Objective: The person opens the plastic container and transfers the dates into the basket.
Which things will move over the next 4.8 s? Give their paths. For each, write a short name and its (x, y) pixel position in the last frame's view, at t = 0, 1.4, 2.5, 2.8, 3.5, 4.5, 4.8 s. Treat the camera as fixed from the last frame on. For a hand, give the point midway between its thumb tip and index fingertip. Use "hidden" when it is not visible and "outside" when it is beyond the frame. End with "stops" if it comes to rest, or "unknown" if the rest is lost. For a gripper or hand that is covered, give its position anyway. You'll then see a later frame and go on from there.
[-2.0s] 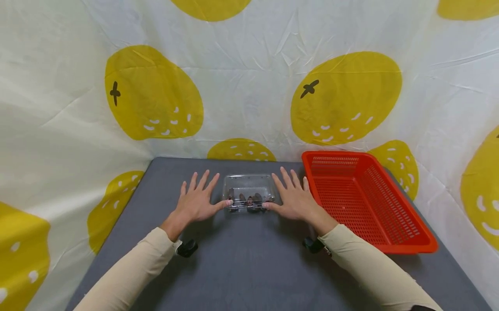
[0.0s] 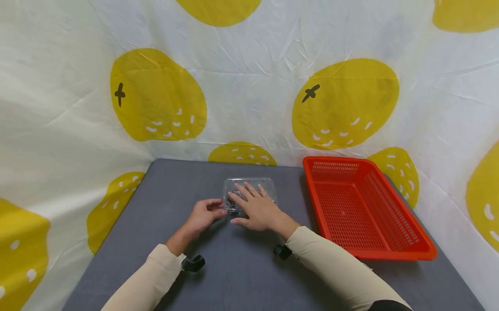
right hand: (234, 208) (231, 207) (236, 206) (237, 202) (247, 199) (268, 183) (273, 178)

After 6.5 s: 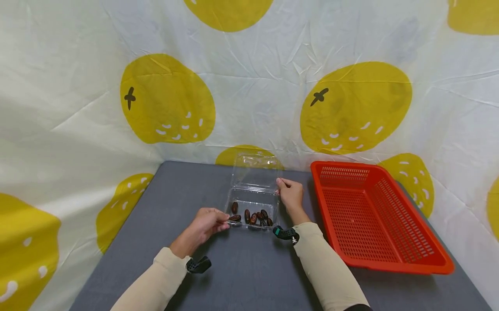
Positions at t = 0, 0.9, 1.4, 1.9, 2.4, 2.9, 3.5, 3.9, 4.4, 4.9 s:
right hand: (283, 179) (280, 186) (279, 190) (281, 186) (273, 185) (253, 199) (240, 218) (237, 221) (238, 224) (239, 218)

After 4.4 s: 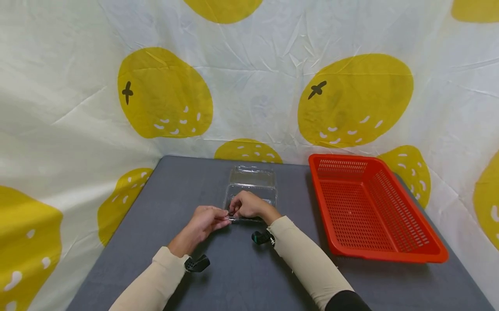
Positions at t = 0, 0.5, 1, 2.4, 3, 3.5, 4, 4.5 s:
dark brown date: (234, 213) (235, 210) (235, 202) (281, 172) (297, 167) (309, 165) (320, 165) (323, 167)
right hand: (237, 217) (238, 211) (243, 202) (286, 175) (301, 170) (314, 167) (324, 167) (328, 169)

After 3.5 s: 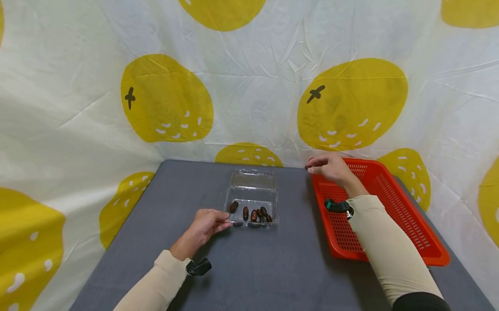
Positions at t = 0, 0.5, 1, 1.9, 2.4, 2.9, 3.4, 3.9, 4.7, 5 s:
dark brown date: (308, 167) (319, 167) (322, 169) (326, 177) (328, 181) (326, 186) (326, 195) stops
right hand: (313, 169) (323, 170) (327, 171) (333, 179) (335, 183) (333, 187) (334, 189) (327, 178) (308, 172) (299, 173)

